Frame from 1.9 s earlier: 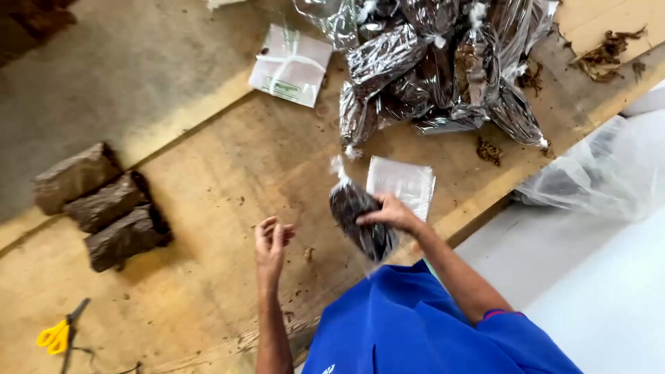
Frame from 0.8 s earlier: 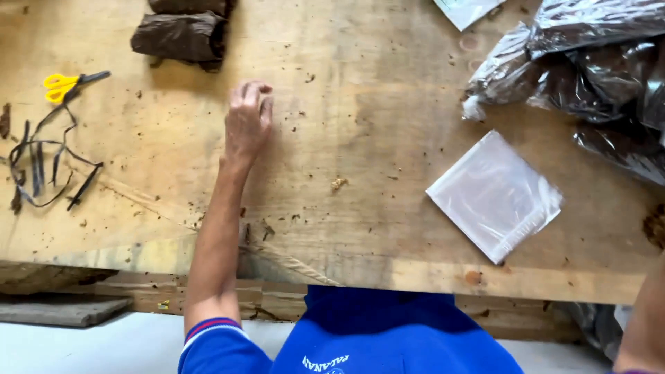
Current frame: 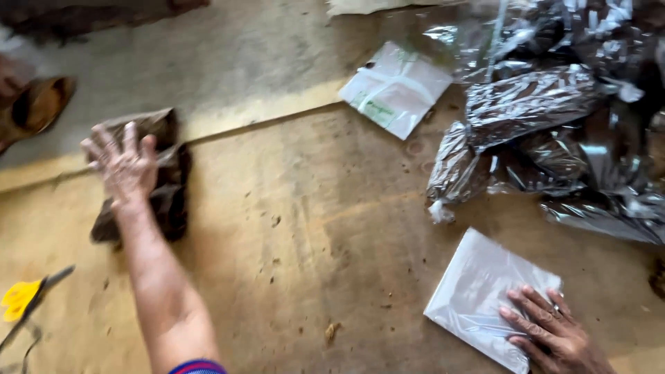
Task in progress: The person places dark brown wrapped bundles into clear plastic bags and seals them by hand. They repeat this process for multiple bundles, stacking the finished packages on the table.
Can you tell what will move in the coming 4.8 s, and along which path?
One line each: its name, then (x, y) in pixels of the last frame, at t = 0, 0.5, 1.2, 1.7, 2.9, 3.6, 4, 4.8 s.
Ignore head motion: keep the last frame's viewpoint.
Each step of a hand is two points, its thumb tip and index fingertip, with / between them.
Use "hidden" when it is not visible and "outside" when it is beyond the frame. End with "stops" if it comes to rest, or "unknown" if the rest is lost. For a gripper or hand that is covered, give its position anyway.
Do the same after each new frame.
lighter brown leaf bundle: (143, 126) (143, 143) (208, 234) (202, 242) stops
flecked dark brown leaf bundle: (164, 166) (164, 181) (218, 292) (212, 311) stops
dark brown leaf bundle: (140, 216) (145, 229) (193, 357) outside stops
clear plastic bag: (490, 296) (490, 296) (492, 293) (459, 252) (312, 248) (324, 236) (360, 243) (356, 238)
left hand: (148, 137)/(130, 124) (181, 160)/(163, 149) (253, 282)/(236, 252) (455, 312)/(424, 252) (235, 285)/(245, 263) (359, 284)/(308, 255) (406, 291)/(397, 275) (351, 267)/(340, 258)
right hand: (515, 341)/(507, 309) (526, 332)/(516, 313) (552, 307)/(553, 307) (442, 259)/(447, 252) (416, 295)/(423, 280) (392, 244)/(390, 246) (399, 256)/(396, 262) (470, 213)/(426, 213)

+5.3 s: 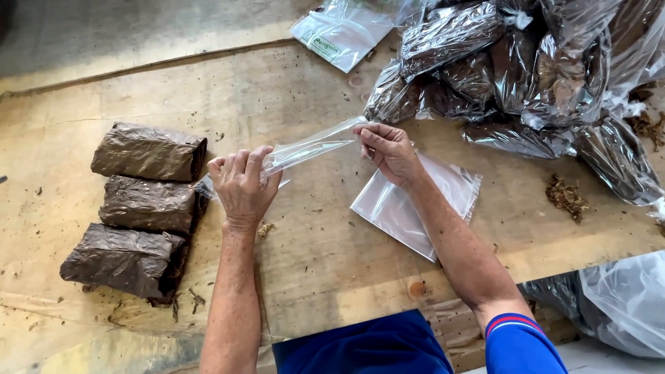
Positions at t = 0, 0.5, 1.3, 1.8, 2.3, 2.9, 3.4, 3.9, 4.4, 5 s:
clear plastic bag: (291, 156) (267, 178) (266, 185) (255, 197) (273, 204) (271, 197) (267, 197) (283, 198) (276, 202) (280, 190)
left hand: (277, 161)/(271, 148) (335, 177)/(330, 150) (323, 174)/(326, 170) (306, 168)/(295, 140) (303, 173)/(299, 172) (324, 174)/(312, 169) (320, 169)/(316, 170) (303, 160)/(307, 164) (303, 159)/(309, 182) (311, 164)/(308, 168)
right hand: (360, 130)/(356, 128) (347, 138)/(348, 157) (333, 156)/(337, 161) (326, 179)/(320, 164) (332, 186)/(320, 172) (328, 180)/(322, 169) (327, 166)/(331, 180) (328, 168)/(337, 176) (322, 176)/(322, 185) (322, 173)/(321, 171)

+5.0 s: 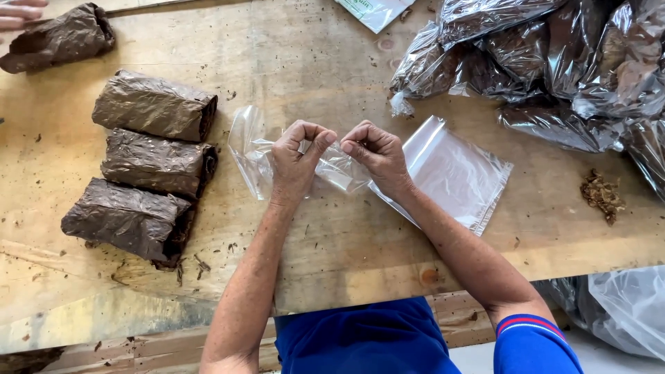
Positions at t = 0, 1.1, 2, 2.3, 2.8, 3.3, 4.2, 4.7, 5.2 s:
clear plastic bag: (296, 158) (299, 158) (293, 162) (295, 161) (329, 170) (348, 155) (333, 116) (330, 135) (352, 139)
left hand: (333, 132)/(329, 136) (332, 133)/(323, 141) (326, 140)/(322, 136) (329, 141)/(325, 142) (324, 132)/(320, 138) (349, 139)/(345, 123) (337, 127)/(335, 133) (307, 133)/(314, 122) (340, 139)/(347, 125)
right hand: (343, 142)/(342, 141) (337, 157)/(336, 145) (343, 146)/(346, 149) (337, 159)/(350, 156) (360, 150)/(357, 150) (363, 123)/(362, 120) (360, 125)/(354, 127) (357, 145)/(366, 144) (375, 121)/(375, 115)

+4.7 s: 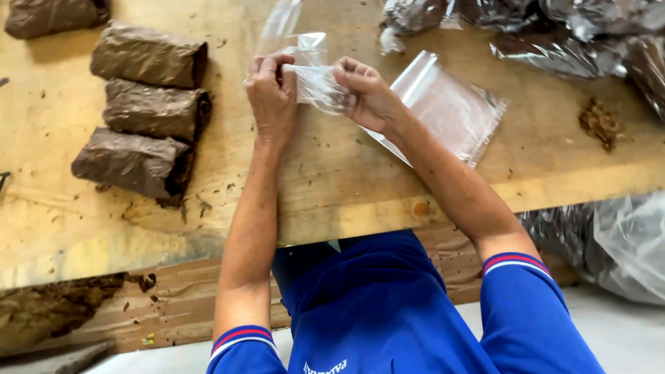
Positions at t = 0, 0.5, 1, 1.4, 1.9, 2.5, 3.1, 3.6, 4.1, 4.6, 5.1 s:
lighter brown leaf bundle: (149, 56) (149, 56) (149, 56) (149, 56) (153, 75) (235, 58) (302, 153) (283, 140) (303, 111) (320, 102) (327, 85)
clear plastic bag: (306, 71) (334, 80) (317, 81) (322, 61) (344, 57) (356, 45) (329, 64) (314, 52) (305, 48) (297, 39) (311, 33)
left hand: (285, 71)/(292, 60) (319, 77)/(324, 61) (294, 61)/(294, 59) (207, 37)/outside (147, 64)/(162, 51) (257, 61)/(250, 3) (323, 129)/(306, 97) (294, 107)/(281, 73) (297, 78)/(270, 66) (280, 61)/(280, 69) (319, 99)/(317, 94)
right hand: (332, 77)/(343, 78) (358, 63)/(358, 57) (335, 71)/(348, 81) (344, 59)/(357, 55) (365, 59)/(373, 9) (359, 40)/(374, 38) (330, 91)/(327, 79) (334, 74)/(332, 62) (305, 101)/(304, 103) (319, 75)/(340, 64) (334, 59)/(347, 48)

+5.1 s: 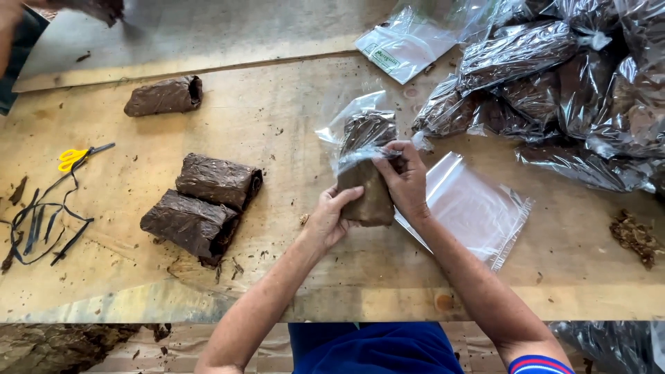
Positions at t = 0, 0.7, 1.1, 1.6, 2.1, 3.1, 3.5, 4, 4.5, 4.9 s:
lighter brown leaf bundle: (367, 169) (326, 142) (344, 142) (363, 135) (376, 120) (342, 140) (330, 193) (324, 201) (325, 207) (330, 217)
clear plastic bag: (359, 133) (328, 129) (350, 120) (365, 126) (374, 124) (340, 149) (328, 203) (328, 210) (332, 199) (336, 190)
left hand: (360, 184)/(359, 179) (329, 163)/(319, 162) (349, 183)/(325, 149) (361, 177)/(365, 157) (375, 149)/(369, 139) (349, 145)/(338, 141) (339, 197)/(337, 192) (297, 272)/(291, 240) (320, 219)/(326, 217) (356, 188)/(340, 150)
right hand: (377, 154)/(389, 147) (344, 198)/(344, 186) (355, 165)/(359, 158) (358, 166)/(366, 164) (343, 189)/(345, 184) (342, 217)/(346, 214) (340, 201)/(330, 175) (332, 212)/(324, 176) (337, 222)/(320, 198) (355, 126)/(348, 155)

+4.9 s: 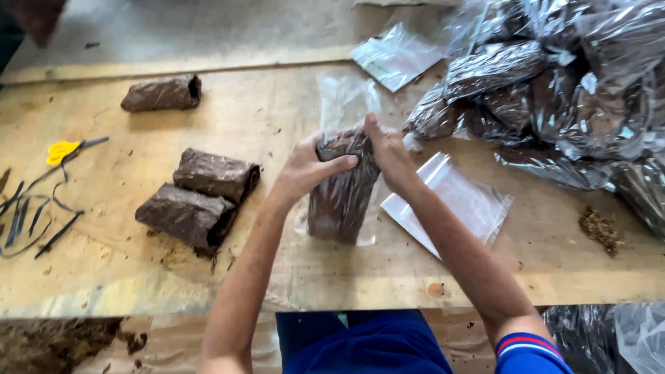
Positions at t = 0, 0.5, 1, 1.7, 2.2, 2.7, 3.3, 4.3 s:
lighter brown leaf bundle: (342, 187) (347, 212) (350, 219) (352, 227) (348, 224) (349, 226) (341, 240) (348, 219)
clear plastic bag: (342, 171) (347, 200) (348, 208) (350, 215) (346, 211) (349, 213) (343, 226) (349, 208)
left hand: (361, 168)/(345, 137) (344, 159)/(336, 159) (340, 173)/(336, 163) (344, 175)/(341, 171) (340, 170)/(341, 169) (350, 165)/(349, 161) (371, 148)/(372, 140) (389, 246)/(391, 196)
right hand: (363, 111)/(352, 142) (348, 159)/(346, 158) (343, 172)/(343, 165) (341, 176)/(342, 172) (357, 160)/(350, 176) (350, 170)/(352, 173) (338, 189)/(329, 188) (356, 163)/(353, 174)

